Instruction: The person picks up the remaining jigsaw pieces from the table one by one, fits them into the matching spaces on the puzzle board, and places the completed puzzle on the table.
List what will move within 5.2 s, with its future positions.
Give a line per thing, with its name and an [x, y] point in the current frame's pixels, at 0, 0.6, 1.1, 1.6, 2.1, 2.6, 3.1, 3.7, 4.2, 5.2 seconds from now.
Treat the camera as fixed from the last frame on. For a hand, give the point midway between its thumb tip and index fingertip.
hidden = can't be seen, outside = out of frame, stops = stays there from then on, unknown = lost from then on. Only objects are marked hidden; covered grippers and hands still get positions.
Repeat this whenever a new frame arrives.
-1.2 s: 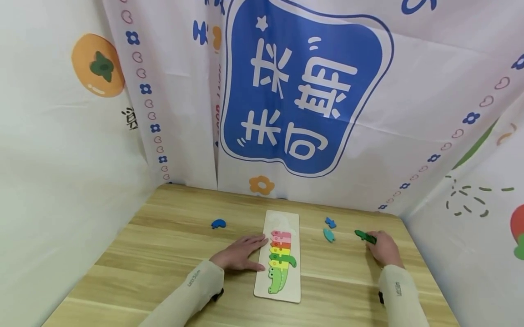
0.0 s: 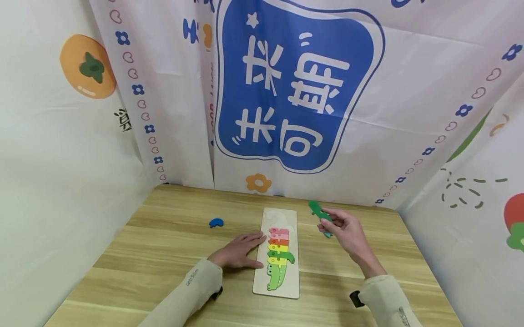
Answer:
dark green leg puzzle piece: [319, 213] [302, 216] [283, 218] [282, 222] stops
right hand: [313, 215] [296, 216] [280, 217] [279, 220] [279, 222] [278, 224] stops

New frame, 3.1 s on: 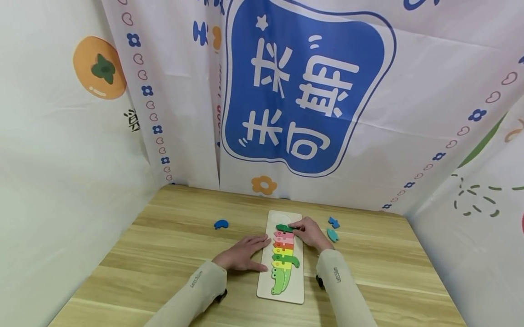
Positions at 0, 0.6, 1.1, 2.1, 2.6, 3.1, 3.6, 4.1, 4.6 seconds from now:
right hand: [284, 227] [283, 228] [284, 226] [282, 230] [284, 230] [287, 234] [292, 246] [295, 238] [323, 220]

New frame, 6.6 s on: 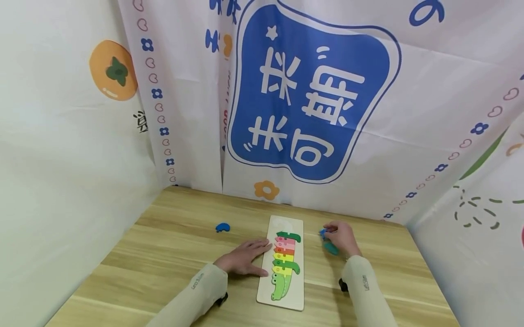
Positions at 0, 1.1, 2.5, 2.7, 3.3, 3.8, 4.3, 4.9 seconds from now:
small blue puzzle piece: [324, 233] [309, 225] [288, 234] stops
right hand: [316, 230] [302, 225] [283, 231] [283, 231] [283, 233] [282, 233] [308, 237] [322, 247]

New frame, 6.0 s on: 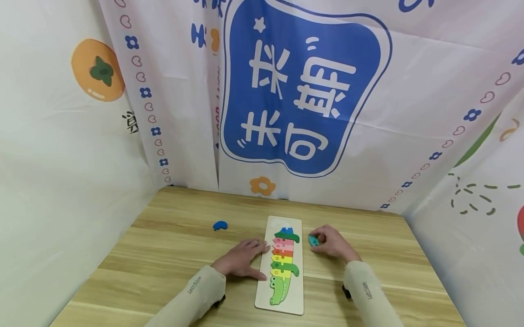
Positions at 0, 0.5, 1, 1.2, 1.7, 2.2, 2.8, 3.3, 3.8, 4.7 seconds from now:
turquoise puzzle piece: [314, 241] [317, 231] [320, 224] [319, 223] [316, 223] [306, 220] [289, 222] [285, 222] stops
right hand: [303, 241] [309, 230] [310, 223] [310, 221] [306, 219] [299, 218] [283, 218] [279, 218] [278, 219] [278, 223]

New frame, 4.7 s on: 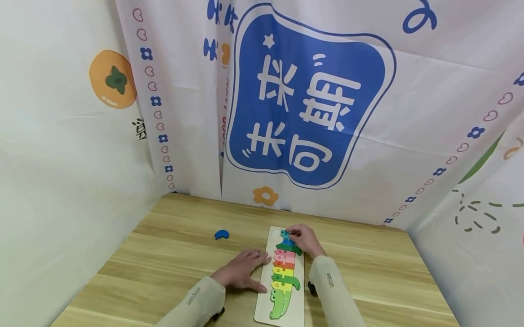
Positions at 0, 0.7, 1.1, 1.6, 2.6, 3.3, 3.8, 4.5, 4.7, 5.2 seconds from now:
curved blue tail puzzle piece: [222, 234] [222, 234] [222, 234] [222, 234] [222, 234] [223, 234] [226, 231] [239, 235] [240, 238] [241, 240]
right hand: [280, 233] [281, 233] [281, 234] [285, 234] [294, 254] unknown

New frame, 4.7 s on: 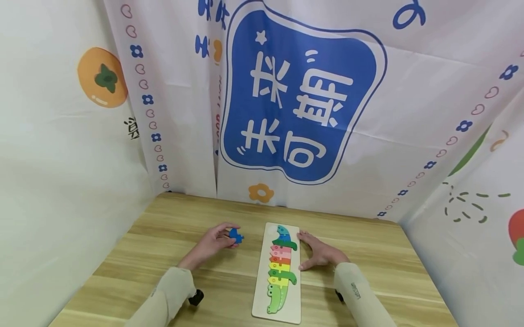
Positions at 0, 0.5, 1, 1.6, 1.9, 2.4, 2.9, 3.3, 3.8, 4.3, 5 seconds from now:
curved blue tail puzzle piece: [236, 235] [237, 237] [240, 238] [242, 238] [244, 239] [261, 232] [272, 224] [275, 225] stops
left hand: [230, 232] [232, 237] [232, 240] [234, 235] [237, 236] [255, 230] [265, 222] [268, 222] [268, 226] [269, 227] [257, 247]

